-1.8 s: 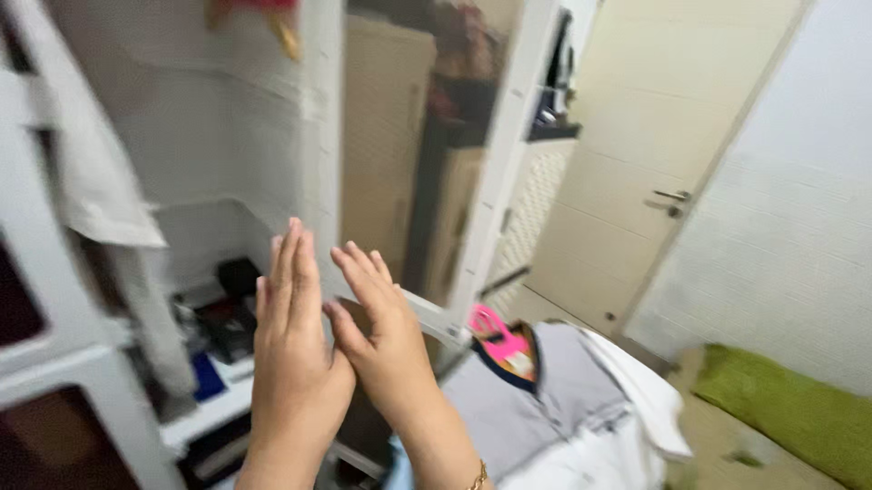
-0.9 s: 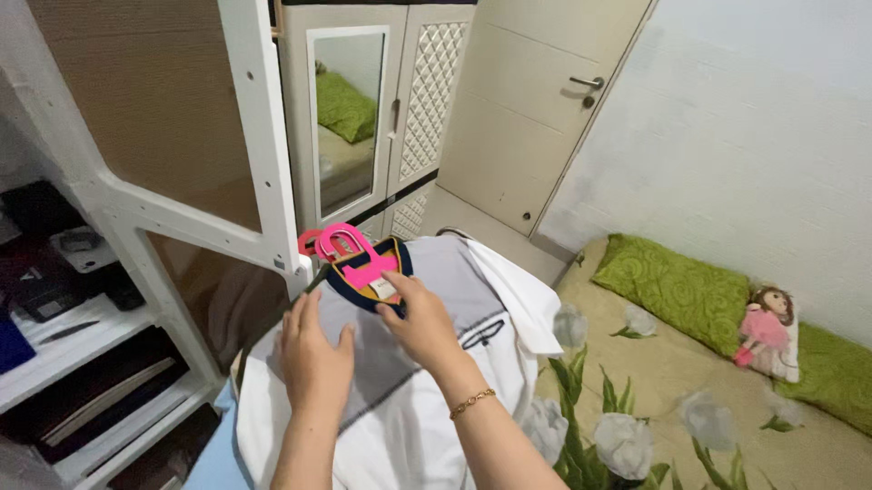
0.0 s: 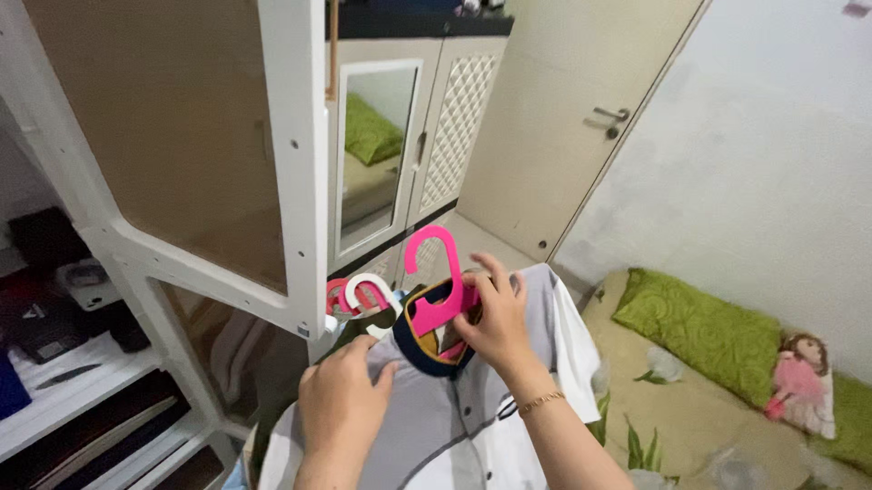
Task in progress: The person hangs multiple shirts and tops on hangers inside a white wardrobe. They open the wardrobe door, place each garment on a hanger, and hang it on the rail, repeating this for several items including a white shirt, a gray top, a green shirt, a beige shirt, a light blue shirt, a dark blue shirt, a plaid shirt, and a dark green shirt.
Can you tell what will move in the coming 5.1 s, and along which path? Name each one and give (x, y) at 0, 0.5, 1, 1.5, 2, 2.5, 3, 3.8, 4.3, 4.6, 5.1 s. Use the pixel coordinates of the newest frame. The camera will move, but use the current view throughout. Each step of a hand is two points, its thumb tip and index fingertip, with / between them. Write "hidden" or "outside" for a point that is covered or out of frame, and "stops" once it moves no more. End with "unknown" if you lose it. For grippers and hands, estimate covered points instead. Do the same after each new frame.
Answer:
gray and white shirt on pink hanger: (443, 415) outside hidden hidden outside outside hidden hidden hidden hidden hidden
left hand: (392, 365)/(372, 341) outside unknown
right hand: (458, 313)/(463, 282) (558, 464)/(555, 280) unknown

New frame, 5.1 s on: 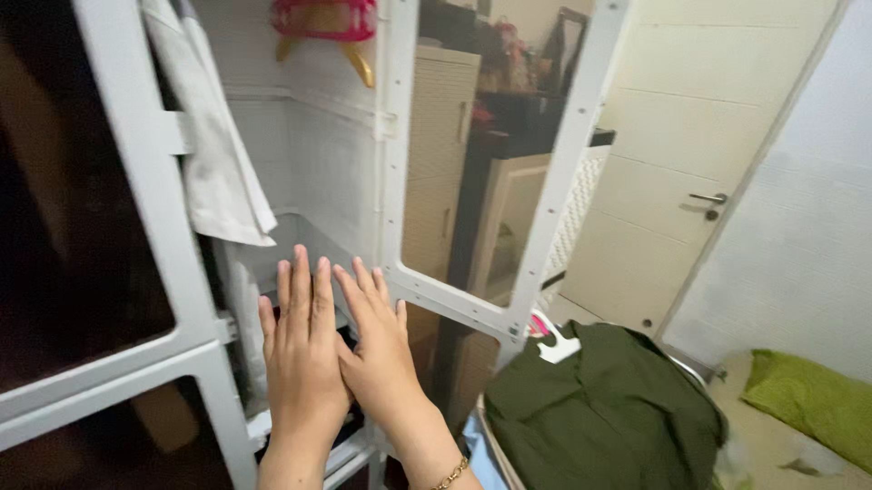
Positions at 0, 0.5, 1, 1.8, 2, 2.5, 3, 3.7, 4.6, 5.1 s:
olive green shirt on white hanger: (606, 415) (606, 415) (606, 415) (586, 421) (603, 412) (751, 463) outside (536, 340) (309, 183) (295, 151)
left hand: (337, 329)/(323, 263) (558, 391)/(551, 327) (611, 430)/(576, 366) (539, 397)/(517, 370) (560, 373)/(539, 356) (696, 390)/(657, 352) outside/(531, 486) (143, 237)/(106, 160) (240, 123)/(212, 52) (231, 112)/(225, 47)
right hand: (326, 334)/(338, 271) (548, 397)/(542, 346) (615, 418)/(610, 386) (585, 358)/(581, 344) (609, 344)/(611, 326) (744, 344)/(756, 309) outside (657, 102)/(623, 73) (277, 80)/(280, 81) (246, 16)/(256, 10)

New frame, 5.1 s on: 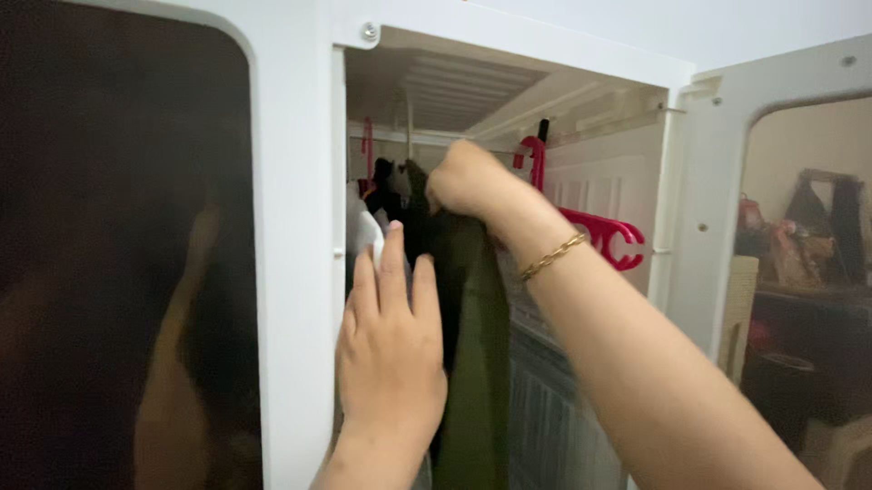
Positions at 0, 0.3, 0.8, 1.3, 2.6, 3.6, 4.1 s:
olive green shirt on white hanger: (470, 347) (462, 354) (462, 362) (386, 313) stops
left hand: (414, 328)/(420, 249) (414, 334)/(419, 259) (430, 338)/(415, 258) (441, 441)/(430, 365) unknown
right hand: (435, 202)/(445, 194) (409, 210)/(420, 213) (406, 246)/(414, 218) (427, 384)/(483, 322) outside outside outside

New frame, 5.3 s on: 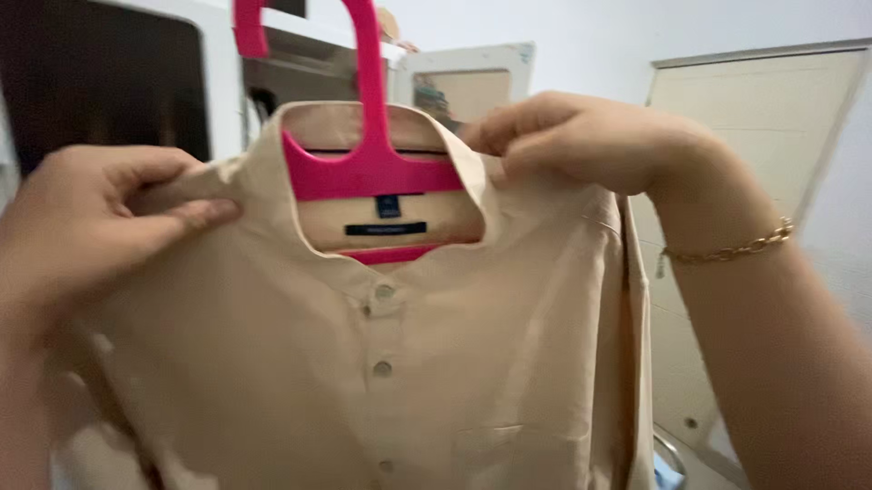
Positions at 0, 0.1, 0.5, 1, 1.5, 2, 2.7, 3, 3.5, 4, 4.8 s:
beige shirt on pink hanger: (381, 367) (292, 365) (198, 395) (214, 340) (349, 245) (350, 220) (305, 180) (299, 179) (299, 187) stops
left hand: (236, 220)/(224, 212) (176, 199)/(175, 186) (199, 222)/(176, 169) (284, 257)/(263, 215) (320, 216)/(308, 195) (323, 179)/(317, 174) (322, 196)/(295, 172) (320, 208)/(295, 179) (318, 230)/(309, 198) (321, 266)/(316, 226) (411, 388)/(397, 327)
right hand: (491, 174)/(448, 160) (462, 203)/(428, 196) (373, 245)/(368, 230) (383, 231)/(394, 231) (382, 169)/(382, 173) (335, 139)/(338, 140) (296, 151)/(302, 157) (297, 157)/(302, 151) (320, 221)/(338, 201) (325, 270)/(343, 242) (412, 392)/(428, 347)

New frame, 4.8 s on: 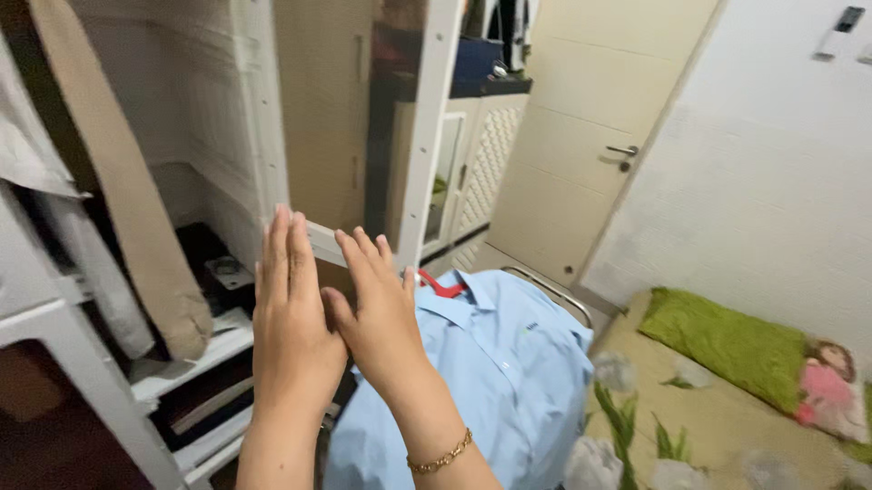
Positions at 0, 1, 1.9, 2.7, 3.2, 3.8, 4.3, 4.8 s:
light blue shirt on red hanger: (490, 381) (490, 381) (472, 358) (512, 349) hidden hidden (128, 318) (236, 110)
left hand: (325, 298)/(293, 222) (453, 327)/(426, 289) (425, 348)/(410, 334) (443, 310)/(434, 286) (184, 65)/outside unknown
right hand: (327, 299)/(342, 241) (478, 297)/(480, 284) (445, 312)/(451, 307) (516, 255)/(512, 251) outside unknown

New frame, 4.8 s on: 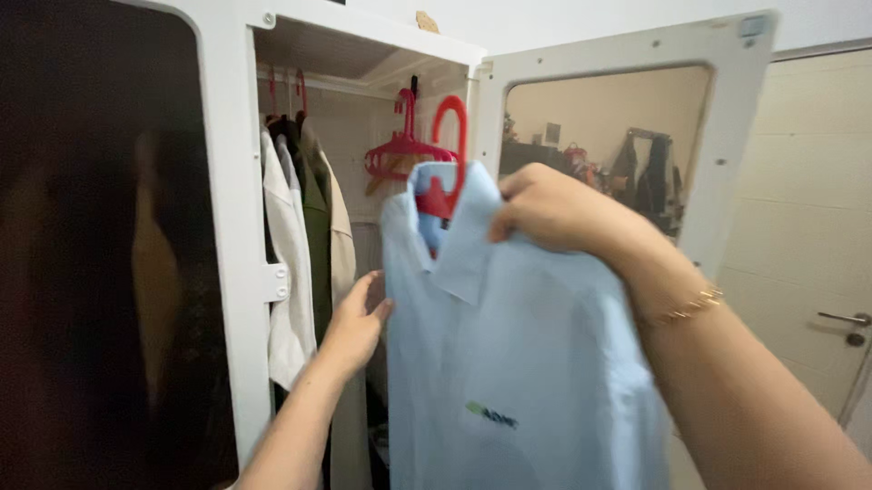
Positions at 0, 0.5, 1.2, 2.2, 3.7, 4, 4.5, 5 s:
light blue shirt on red hanger: (511, 367) (419, 263) (367, 218) (375, 221) (359, 278) stops
left hand: (390, 300)/(379, 270) (371, 238)/(364, 236) (393, 242)/(337, 205) (354, 185)/(339, 159) (359, 258)/(351, 209) (360, 287)/(358, 242) (474, 414)/(466, 343) outside
right hand: (496, 232)/(494, 223) (390, 153)/(394, 151) (341, 161)/(347, 160) (313, 109)/(311, 70) (371, 193)/(375, 172) (364, 284)/(382, 246) (467, 418)/(477, 357) outside

